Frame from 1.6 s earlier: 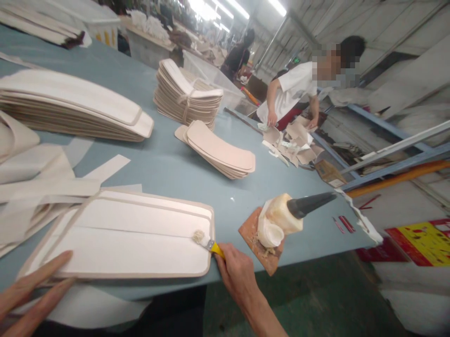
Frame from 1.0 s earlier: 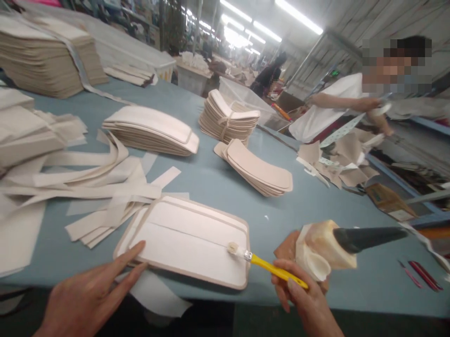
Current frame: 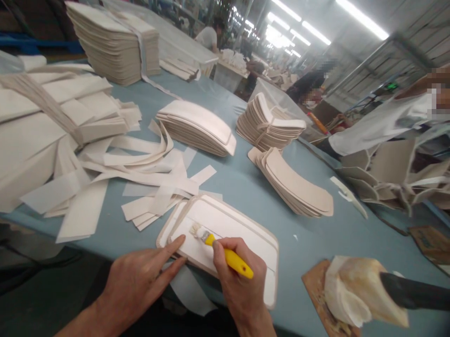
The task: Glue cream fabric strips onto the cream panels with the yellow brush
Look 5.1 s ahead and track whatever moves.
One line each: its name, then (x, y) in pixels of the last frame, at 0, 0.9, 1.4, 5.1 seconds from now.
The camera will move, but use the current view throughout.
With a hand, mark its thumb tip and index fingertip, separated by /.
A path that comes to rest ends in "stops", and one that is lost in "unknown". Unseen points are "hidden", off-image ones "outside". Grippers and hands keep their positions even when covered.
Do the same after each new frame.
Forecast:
yellow glue brush: (221, 249) (261, 264) (257, 259) hidden
right hand: (220, 243)/(217, 252) (258, 251)/(257, 262) (254, 250)/(252, 261) unknown

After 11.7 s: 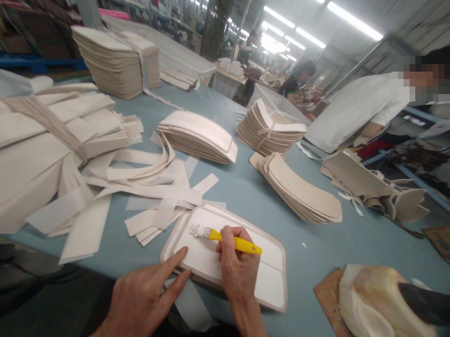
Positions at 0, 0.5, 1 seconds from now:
yellow glue brush: (225, 240) (296, 276) (329, 304)
right hand: (224, 226)/(222, 242) (296, 260)/(290, 277) (327, 282)/(314, 300)

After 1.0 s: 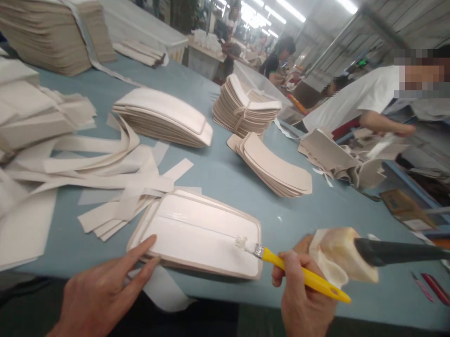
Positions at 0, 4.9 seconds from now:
yellow glue brush: (287, 268) (290, 281)
left hand: (142, 260)/(147, 237) (154, 265)/(150, 243)
right hand: (285, 249)/(276, 266) (304, 281)/(281, 272)

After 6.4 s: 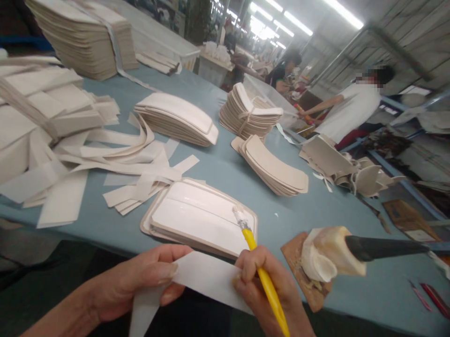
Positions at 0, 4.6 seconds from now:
yellow glue brush: (262, 272) (274, 223)
cream fabric strip: (193, 273) (206, 222)
left hand: (177, 270)/(189, 282) (156, 201)/(153, 202)
right hand: (235, 275)/(242, 284) (259, 222)/(260, 226)

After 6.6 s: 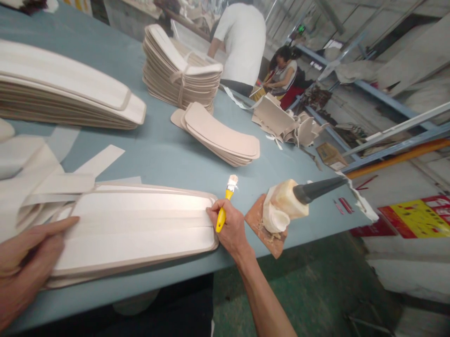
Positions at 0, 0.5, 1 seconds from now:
yellow glue brush: (226, 204) (243, 205) (238, 222)
cream fabric strip: (144, 221) (149, 222) (154, 223)
right hand: (211, 210)/(213, 215) (228, 210)/(230, 213) (220, 226)/(219, 228)

